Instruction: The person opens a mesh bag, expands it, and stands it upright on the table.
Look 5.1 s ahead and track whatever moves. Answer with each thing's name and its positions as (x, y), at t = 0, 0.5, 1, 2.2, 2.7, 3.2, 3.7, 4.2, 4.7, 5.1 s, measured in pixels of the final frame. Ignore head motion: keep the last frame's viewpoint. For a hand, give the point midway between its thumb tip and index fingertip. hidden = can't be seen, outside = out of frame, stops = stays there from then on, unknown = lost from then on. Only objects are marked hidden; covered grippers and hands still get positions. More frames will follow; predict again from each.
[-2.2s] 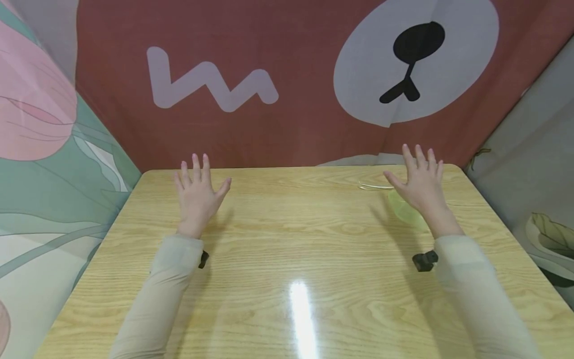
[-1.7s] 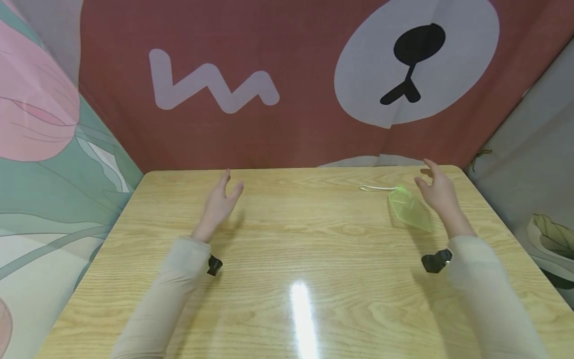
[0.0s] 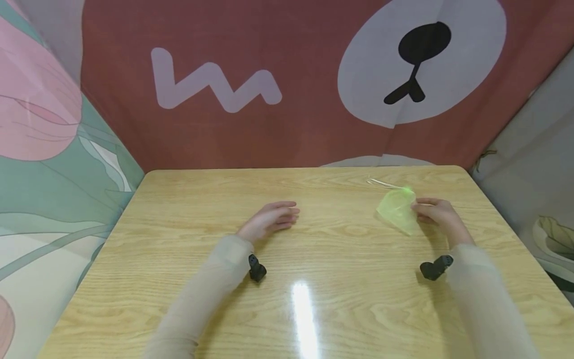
yellow-green mesh drawstring bag: (399, 210) (385, 203) (361, 204) (326, 216) (323, 220) (320, 221) stops
left hand: (297, 207) (308, 200) (316, 202) (317, 204) (316, 203) (317, 196) stops
right hand: (417, 203) (402, 193) (379, 193) (339, 204) (337, 197) (330, 198) (325, 193) stops

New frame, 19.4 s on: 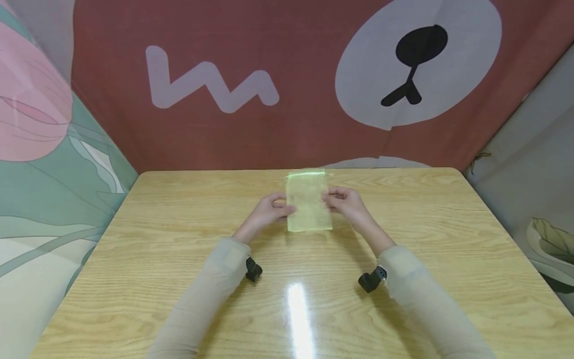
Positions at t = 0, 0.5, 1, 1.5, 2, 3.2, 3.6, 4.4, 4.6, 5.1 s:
left hand: (295, 202) (291, 195) (294, 196) (293, 196) (294, 192) (288, 189) (289, 187) (295, 193) (295, 190) (293, 188)
right hand: (326, 196) (322, 200) (321, 199) (324, 193) (325, 190) (315, 196) (319, 190) (315, 191) (316, 193) (311, 190)

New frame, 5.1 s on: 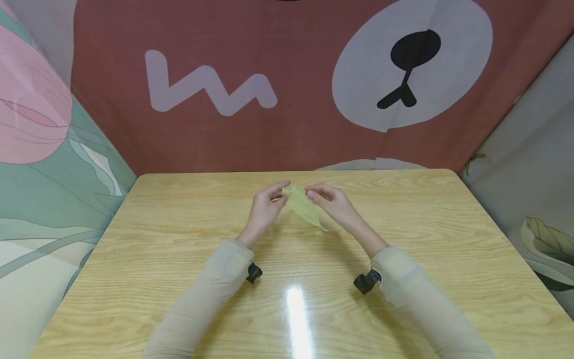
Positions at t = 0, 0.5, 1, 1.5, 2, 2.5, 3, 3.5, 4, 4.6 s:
yellow-green mesh drawstring bag: (303, 205) (304, 211) (300, 208) (302, 204) (302, 202) (299, 205) (300, 205) (304, 204) (309, 208) (292, 191)
left hand: (291, 189) (298, 189) (302, 199) (293, 198) (296, 195) (297, 195) (296, 192) (293, 196) (303, 195) (284, 187)

